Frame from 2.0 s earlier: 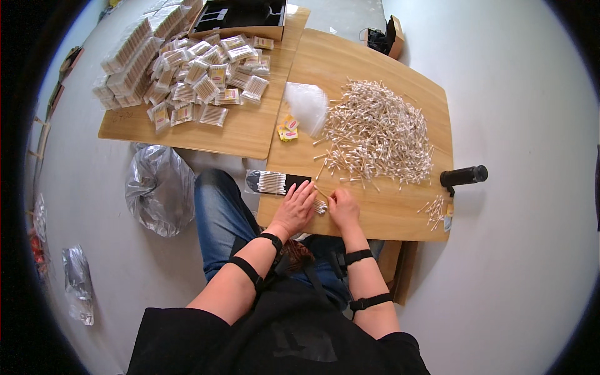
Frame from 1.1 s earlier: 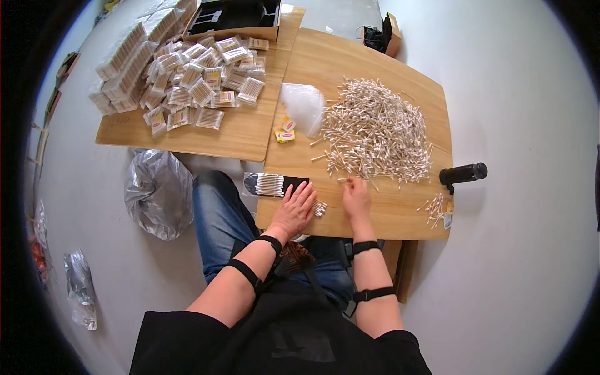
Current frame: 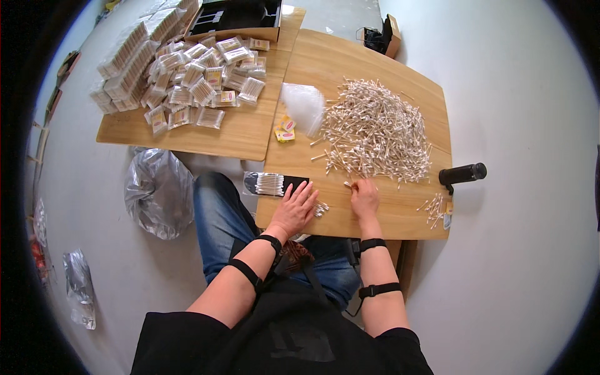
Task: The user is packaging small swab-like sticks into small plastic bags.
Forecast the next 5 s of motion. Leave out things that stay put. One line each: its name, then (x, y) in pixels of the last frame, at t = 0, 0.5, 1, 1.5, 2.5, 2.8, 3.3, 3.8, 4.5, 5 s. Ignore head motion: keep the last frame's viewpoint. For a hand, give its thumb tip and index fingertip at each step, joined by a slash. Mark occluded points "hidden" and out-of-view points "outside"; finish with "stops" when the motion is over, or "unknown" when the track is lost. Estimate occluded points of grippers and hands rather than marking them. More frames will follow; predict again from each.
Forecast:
bunch of cotton swabs: (317, 208) (315, 208) (316, 207) (318, 207) (314, 201) (311, 197) (294, 187) (287, 185) (273, 185) (269, 184)
left hand: (313, 210)/(315, 191) (312, 210)/(314, 188) (310, 211)/(312, 192) (313, 210)/(314, 189) (313, 209)/(313, 188) (270, 174)/(264, 168) (265, 171)/(260, 167) (263, 169)/(258, 165) (257, 164)/(256, 177) (257, 166)/(254, 176)
right hand: (355, 188)/(355, 184) (333, 197)/(334, 192) (350, 195)/(353, 194) (319, 213)/(331, 196) (313, 209)/(322, 188) (312, 204)/(321, 185) (299, 195)/(304, 175) (290, 194)/(299, 173) (275, 200)/(292, 174) (270, 200)/(283, 173)

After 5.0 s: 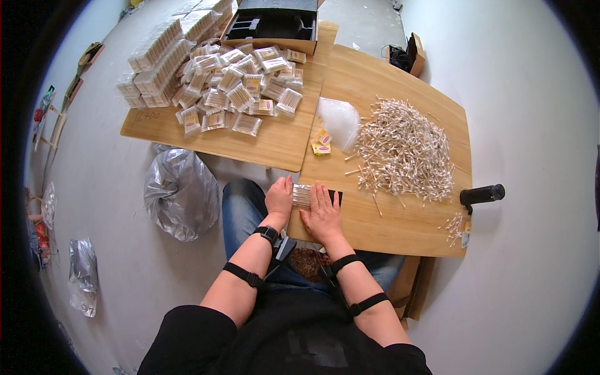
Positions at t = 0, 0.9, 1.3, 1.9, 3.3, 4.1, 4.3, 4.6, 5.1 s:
small yellow label card: (324, 139) (324, 139) (319, 138) (325, 193) (307, 194) (301, 195) stops
single cotton swab: (377, 205) (377, 205) (377, 205) (377, 205) (377, 205) (376, 206) (351, 215) stops
left hand: (291, 177)/(286, 187) (293, 171)/(288, 169) (320, 139)/(312, 132) (323, 190)/(319, 192) (309, 209)/(303, 183) (319, 216)/(322, 192) (340, 225)/(347, 202) (342, 225)/(346, 204) (341, 224)/(346, 199)
right hand: (301, 212)/(316, 186) (331, 208)/(345, 188) (331, 208)/(342, 191) (335, 201)/(341, 192) (312, 191)/(315, 189) (372, 210)/(377, 208) (352, 216)/(357, 212) (365, 192)/(371, 189) (361, 211)/(365, 210)

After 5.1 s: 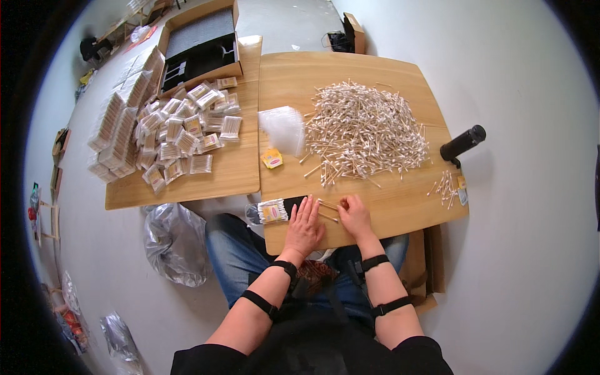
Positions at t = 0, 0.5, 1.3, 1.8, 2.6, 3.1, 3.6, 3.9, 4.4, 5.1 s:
right hand: (339, 207)/(342, 204) (327, 194)/(330, 186) (344, 206)/(345, 204) (335, 206)/(338, 203) (339, 198)/(343, 193) (333, 206)/(335, 204) (335, 200)/(333, 198) (338, 209)/(333, 209) (332, 200)/(334, 197) (336, 193)/(341, 188)

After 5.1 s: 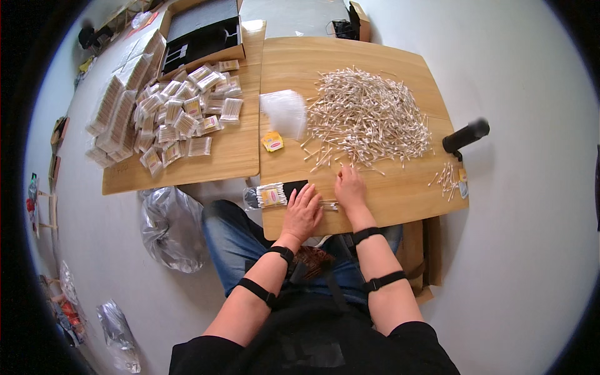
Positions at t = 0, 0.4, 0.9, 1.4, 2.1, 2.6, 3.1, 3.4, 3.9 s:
right hand: (336, 178)/(341, 173) (356, 181)/(360, 177) (324, 177)/(324, 170) (328, 187)/(334, 183) (334, 185)/(337, 182) (327, 184)/(334, 181) (336, 174)/(339, 175) (342, 178)/(344, 176) (360, 183)/(363, 183)

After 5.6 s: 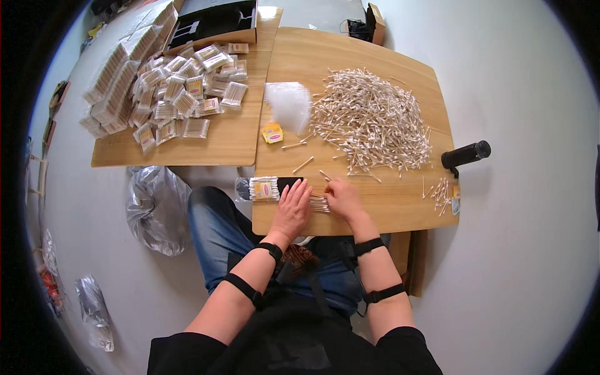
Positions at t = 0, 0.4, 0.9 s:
single cotton swab: (303, 165) (303, 165) (310, 180)
right hand: (326, 192)/(329, 187) (323, 190)/(324, 185) (320, 181)/(321, 175)

